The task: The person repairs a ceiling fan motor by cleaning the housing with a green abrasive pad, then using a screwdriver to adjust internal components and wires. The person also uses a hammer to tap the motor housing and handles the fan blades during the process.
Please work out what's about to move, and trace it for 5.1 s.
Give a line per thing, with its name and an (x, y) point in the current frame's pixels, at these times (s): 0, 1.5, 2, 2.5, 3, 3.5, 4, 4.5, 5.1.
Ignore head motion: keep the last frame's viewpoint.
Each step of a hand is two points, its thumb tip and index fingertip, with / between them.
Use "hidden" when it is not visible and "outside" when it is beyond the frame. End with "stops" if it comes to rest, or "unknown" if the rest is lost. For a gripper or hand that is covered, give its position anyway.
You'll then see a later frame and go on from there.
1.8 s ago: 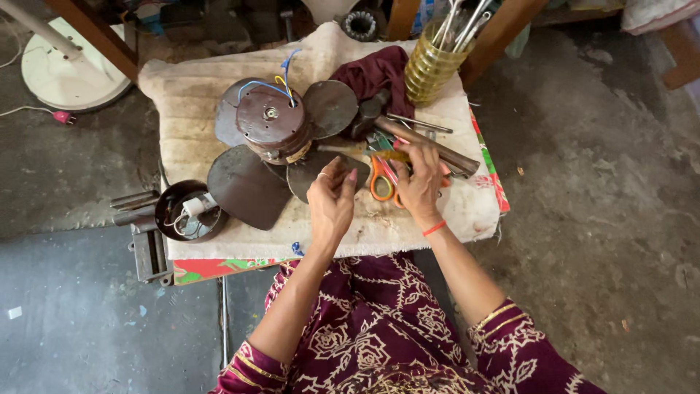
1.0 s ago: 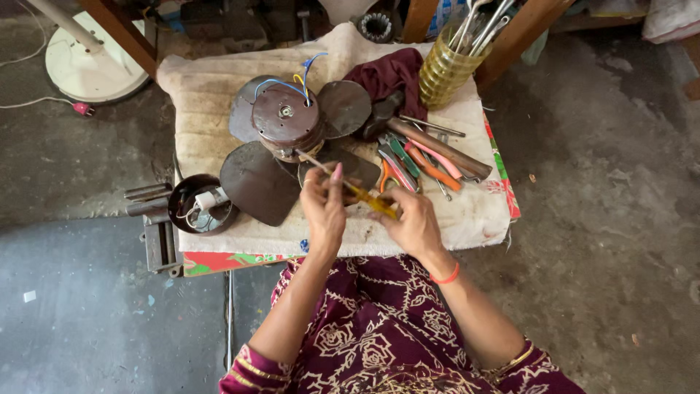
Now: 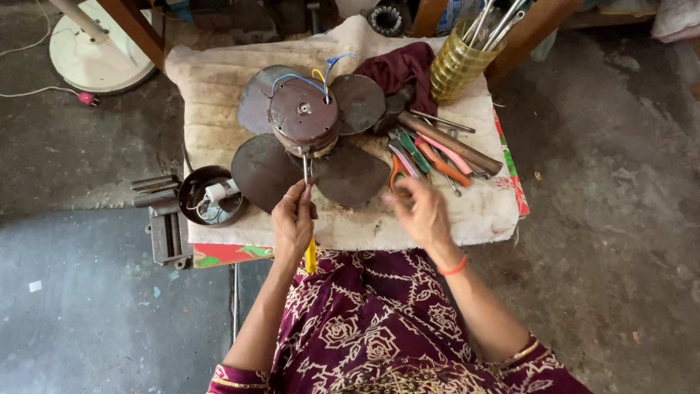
yellow-handled screwdriver: (310, 219) (395, 193) (425, 174) stops
wooden-handled hammer: (437, 137) (437, 137) (437, 137) (437, 137) (442, 137) (443, 140) (444, 144) (453, 135) (439, 137)
silver and red wrench: (405, 161) (410, 160) (410, 160) (404, 162) (399, 164) (395, 165) (379, 152) (383, 150) (387, 197)
left hand: (308, 191)/(311, 179) (387, 145)/(381, 136) (400, 164)/(391, 142) (392, 153)/(403, 127) (382, 157)/(376, 158) (382, 162)/(373, 159) (363, 156)/(358, 153) (364, 146)/(370, 137) (363, 202)/(382, 180)
right hand: (386, 197)/(395, 190) (417, 164)/(421, 164) (425, 155)/(418, 161) (397, 140)/(391, 142) (428, 146)/(442, 136) (440, 152)/(446, 138) (441, 160)/(450, 153) (445, 155)/(453, 150) (432, 153)/(444, 141)

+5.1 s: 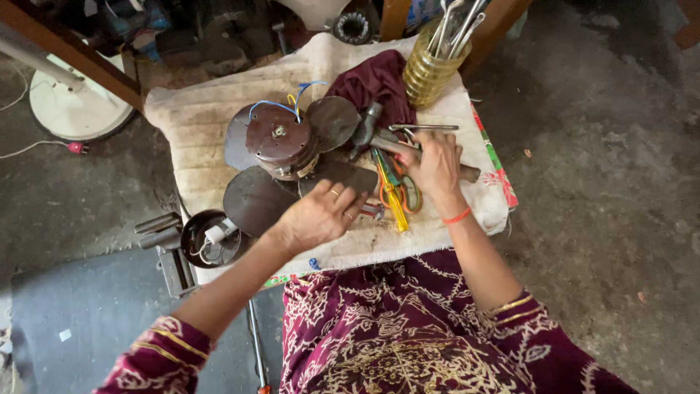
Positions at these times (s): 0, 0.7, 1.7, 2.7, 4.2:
brown fan motor with blades: (285, 148) (285, 148) (285, 148) (289, 142) (295, 165)
wooden-handled hammer: (402, 148) (402, 162) stops
silver and red wrench: (366, 209) (351, 219) hidden (342, 205) (342, 205)
thin metal rod: (424, 127) (381, 113) (340, 152) (262, 111) hidden
left hand: (345, 217)/(359, 193) (338, 235)/(341, 216) (337, 140)/(339, 138) (323, 144)/(247, 106) (230, 154)/(226, 149)
right hand: (409, 153)/(419, 140) (393, 128)/(395, 120) (367, 151)/(372, 129) (346, 174)/(357, 170) (364, 118)/(356, 100)

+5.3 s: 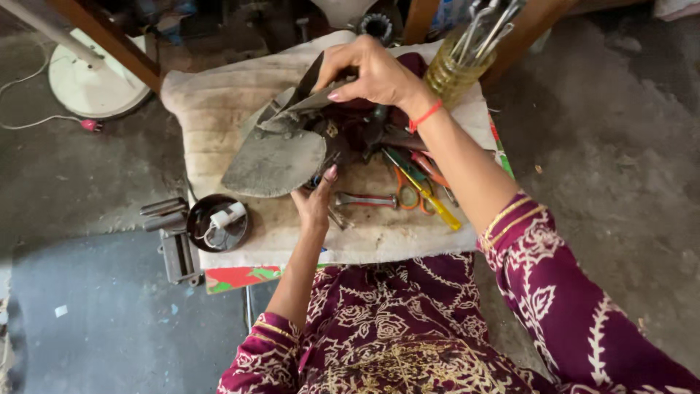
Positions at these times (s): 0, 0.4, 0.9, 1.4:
brown fan motor with blades: (303, 137) (285, 136) (285, 142) (285, 142)
thin metal rod: (335, 216) (297, 224) (335, 265) hidden
left hand: (329, 170)/(308, 159) (309, 178)/(291, 163) (329, 204)/(331, 208) (336, 224)/(328, 212)
right hand: (333, 100)/(320, 89) (312, 108)/(316, 97) (342, 137)/(336, 94) (347, 261)/(336, 238)

